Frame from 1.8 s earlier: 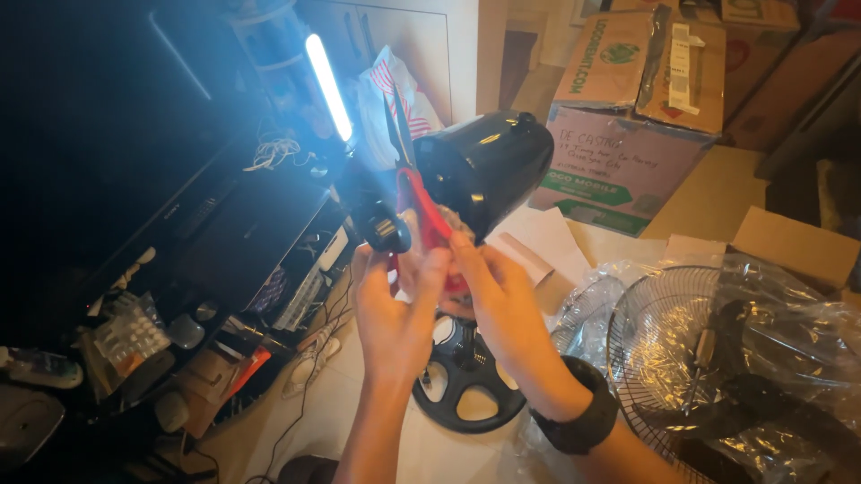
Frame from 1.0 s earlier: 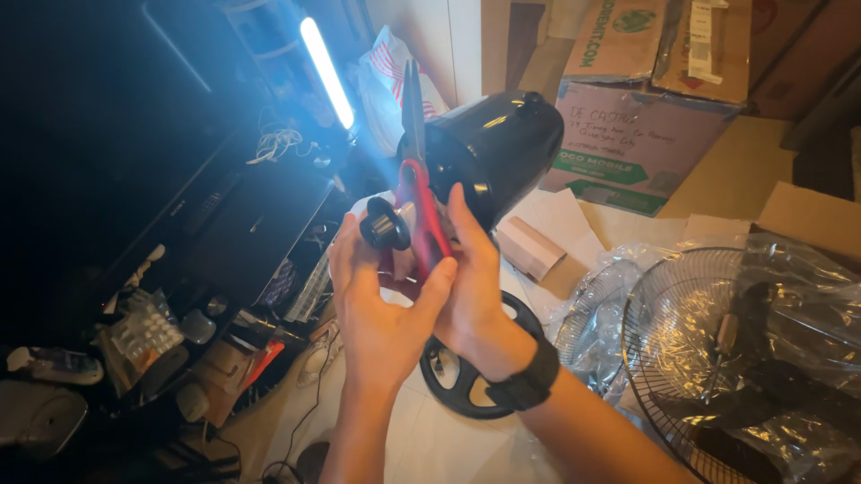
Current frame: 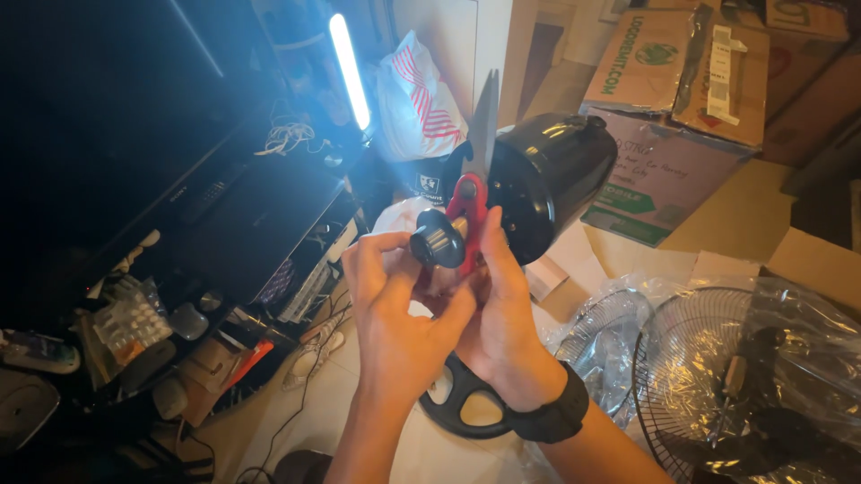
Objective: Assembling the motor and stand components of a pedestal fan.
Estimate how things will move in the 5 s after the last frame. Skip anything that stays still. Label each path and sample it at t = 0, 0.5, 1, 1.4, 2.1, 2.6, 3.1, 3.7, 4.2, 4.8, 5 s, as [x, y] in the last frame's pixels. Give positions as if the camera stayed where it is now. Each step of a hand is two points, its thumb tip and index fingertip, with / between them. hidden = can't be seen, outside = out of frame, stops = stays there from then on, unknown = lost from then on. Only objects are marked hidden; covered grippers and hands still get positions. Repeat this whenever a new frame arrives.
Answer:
red-handled scissors: [470, 195] [460, 196] [456, 204] [455, 203] [448, 206] [428, 202] stops
black fan blade knob: [437, 241] [430, 243] [430, 247] [426, 248] [402, 241] [421, 235] [392, 234] [425, 228] [420, 235] [411, 236] [408, 236]
thin crumpled plastic wrap: [410, 226] [408, 216] [428, 223] [429, 223] [418, 219] [404, 215] [406, 207] stops
left hand: [463, 289]/[442, 248] [445, 269]/[408, 207] [421, 286]/[391, 255] [429, 270]/[398, 246] [384, 236]/[373, 251] [408, 227]/[388, 216] [353, 193]/[359, 216] [430, 238]/[403, 195] [390, 198]/[382, 213] [394, 214]/[380, 196] [403, 221]/[394, 202]
right hand: [504, 214]/[435, 226] [482, 210]/[429, 210] [475, 220]/[439, 238] [472, 223]/[429, 237] [464, 223]/[434, 241] [444, 220]/[406, 191] [446, 220]/[406, 193] [447, 223]/[408, 204] [440, 221]/[396, 200] [435, 223]/[402, 245] [440, 218]/[406, 214]

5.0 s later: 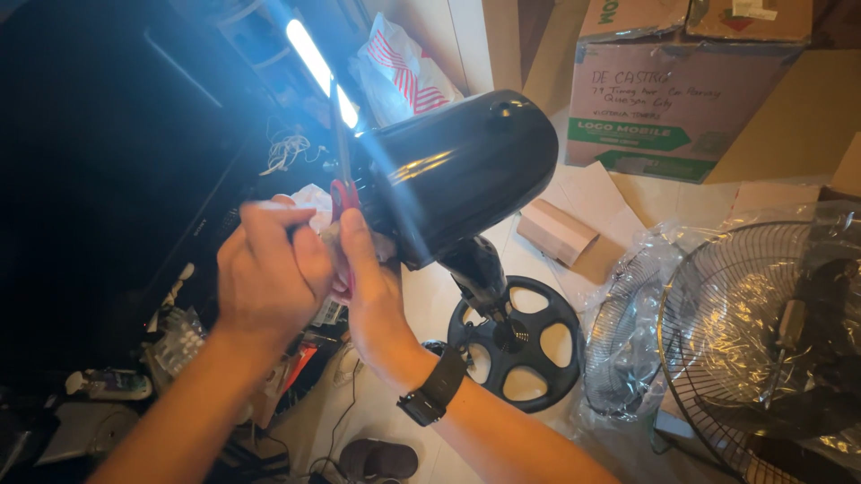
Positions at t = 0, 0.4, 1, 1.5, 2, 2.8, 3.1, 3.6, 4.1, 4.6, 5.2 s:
red-handled scissors: [344, 199] [346, 199] [354, 202] [360, 201] [364, 194] [285, 105] [441, 155] [594, 346] [479, 362] [478, 382] [473, 390]
thin crumpled plastic wrap: [315, 211] [316, 212] [326, 223] [336, 256] [372, 281] [386, 276] [367, 245] [370, 239] [395, 260] [377, 207] [384, 236]
left hand: [314, 228]/[301, 210] [293, 194]/[313, 214] [277, 239]/[292, 195] [316, 213]/[315, 211] [386, 273]/[352, 212] [344, 261]/[322, 219] [308, 197]/[309, 185] [288, 179]/[296, 156] [331, 266]/[315, 250] [417, 329]/[436, 293] [363, 216]/[336, 191]
right hand: [356, 216]/[327, 218] [358, 220]/[322, 227] [370, 219]/[341, 237] [378, 271]/[403, 290] [392, 230]/[436, 264] [370, 143]/[401, 164] [589, 171]/[532, 168] [644, 247]/[647, 277] [419, 284]/[417, 292] [409, 282]/[408, 278] [414, 292]/[412, 282]

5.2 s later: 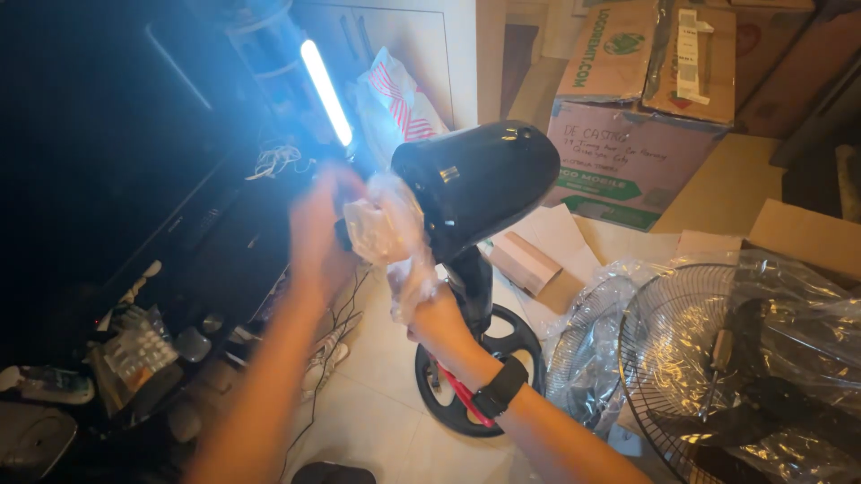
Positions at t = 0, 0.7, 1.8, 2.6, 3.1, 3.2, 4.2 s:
red-handled scissors: [460, 393] [452, 403] [428, 380] [402, 292] [424, 278] [426, 274] [461, 368]
thin crumpled plastic wrap: [390, 239] [399, 254] [384, 230] [378, 227] [391, 221] [396, 217] [393, 243]
left hand: [379, 217]/[358, 191] [456, 317]/[388, 288] [417, 250]/[348, 204] [344, 253]/[338, 221] [394, 256]/[393, 252] [396, 245]/[394, 238] [410, 398]/[403, 399]
right hand: [409, 296]/[406, 288] [392, 287]/[384, 251] [362, 261]/[378, 219] [367, 269]/[369, 194] [388, 252]/[389, 206] [405, 256]/[392, 197] [456, 275]/[426, 287]

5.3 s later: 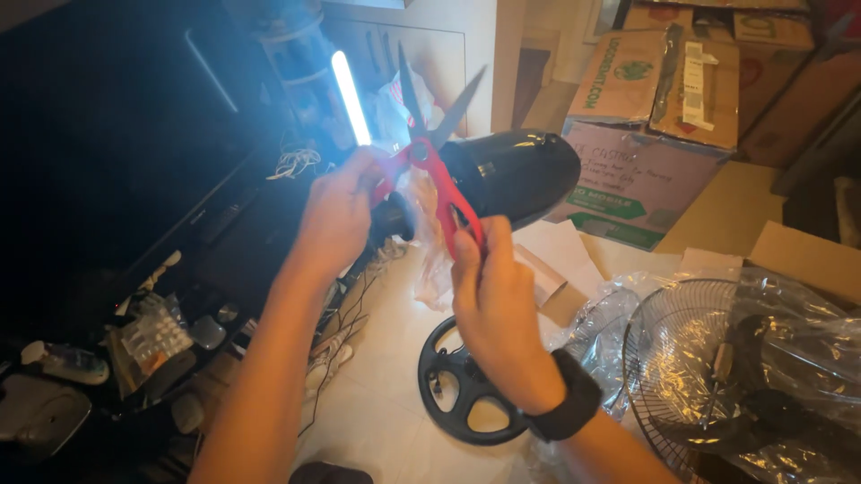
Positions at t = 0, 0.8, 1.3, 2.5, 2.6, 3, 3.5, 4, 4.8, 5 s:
red-handled scissors: [424, 159] [420, 189] [422, 195] [421, 192] [420, 192] [415, 191] [410, 193] [401, 194] [398, 191] [392, 193]
black fan blade knob: [390, 218] [390, 218] [390, 218] [390, 213] [390, 210] [390, 209] [387, 214] [371, 218] [380, 212] [367, 219]
thin crumpled plastic wrap: [428, 235] [407, 228] [402, 222] [400, 193] [399, 192] [400, 197] [397, 195] [391, 196] [396, 188] [389, 188]
left hand: [373, 171]/[385, 166] [402, 235]/[403, 210] [390, 257]/[397, 221] [394, 226]/[367, 198] [396, 223]/[375, 186] [402, 225]/[372, 206] [371, 199]/[365, 219] [360, 204]/[356, 200] [365, 205]/[353, 197] [346, 191]/[342, 222]
right hand: [460, 236]/[468, 239] [453, 223]/[414, 220] [421, 237]/[412, 206] [408, 221]/[394, 201] [406, 221]/[394, 206] [399, 230]/[396, 205] [393, 227]/[394, 195] [384, 228]/[379, 213] [380, 220]/[373, 210] [377, 226]/[370, 213]

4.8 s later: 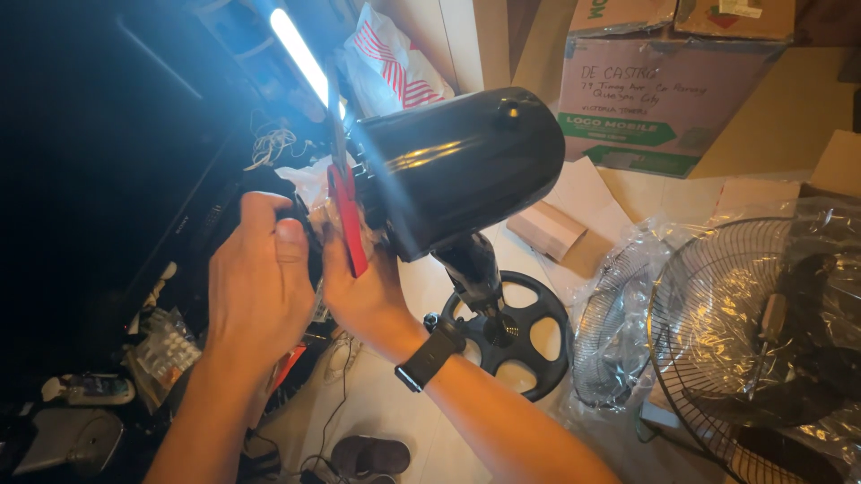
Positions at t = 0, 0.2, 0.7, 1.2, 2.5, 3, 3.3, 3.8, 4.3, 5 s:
left hand: [292, 218]/[284, 205] [274, 200]/[286, 232] [271, 197]/[273, 206] [281, 202]/[299, 231] [279, 192]/[290, 226] [277, 206]/[308, 236] [312, 234]/[288, 190] [276, 201]/[277, 209] [297, 207]/[296, 212] [305, 222]/[293, 211]
right hand: [324, 227]/[316, 213] [324, 232]/[315, 217] [323, 230]/[315, 218] [323, 234]/[315, 207] [335, 228]/[334, 190] [333, 234]/[324, 203] [329, 230]/[324, 193] [326, 234]/[318, 203] [333, 225]/[328, 199] [336, 234]/[330, 195]

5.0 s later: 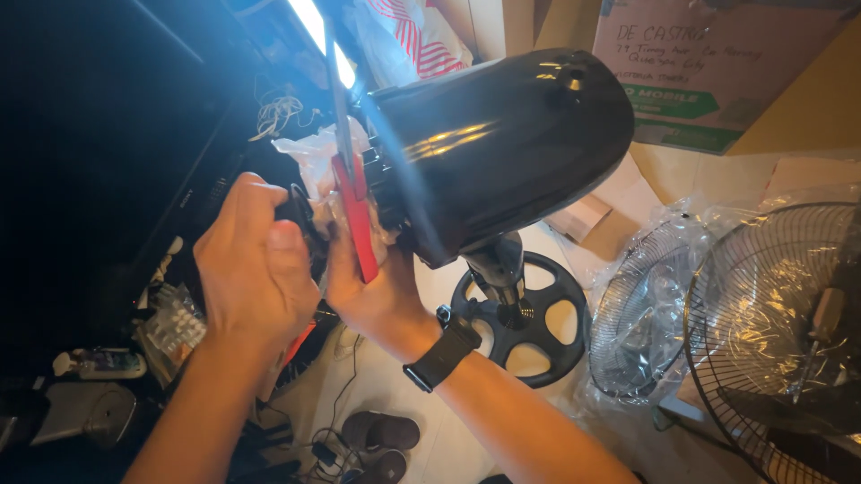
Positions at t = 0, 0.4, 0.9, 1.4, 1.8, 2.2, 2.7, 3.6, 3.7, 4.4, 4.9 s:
red-handled scissors: [350, 180] [346, 188] [354, 187] [357, 186] [359, 181] [353, 183] [355, 186] [368, 169] [368, 173] [378, 171] [379, 183]
black fan blade knob: [297, 216] [296, 231] [305, 228] [305, 232] [302, 221] [299, 227] [301, 228] [307, 225] [306, 228] [311, 222] [320, 234]
thin crumpled plastic wrap: [323, 175] [321, 181] [328, 179] [331, 180] [329, 185] [325, 183] [324, 184] [326, 166] [328, 166] [346, 165] [356, 191]
left hand: [299, 219]/[288, 203] [304, 235]/[288, 197] [285, 212]/[292, 221] [280, 210]/[294, 247] [297, 219]/[294, 207] [290, 224]/[282, 226] [278, 223]/[274, 217] [303, 251]/[290, 198] [308, 252]/[289, 199] [332, 254]/[289, 189] [334, 267]/[325, 194]
right hand: [338, 226]/[331, 181] [334, 233]/[324, 189] [338, 230]/[335, 179] [344, 236]/[328, 202] [342, 220]/[328, 209] [338, 230]/[321, 207] [342, 237]/[328, 204] [345, 214]/[323, 203] [341, 218]/[322, 200] [344, 222]/[332, 179] [362, 236]/[351, 206]

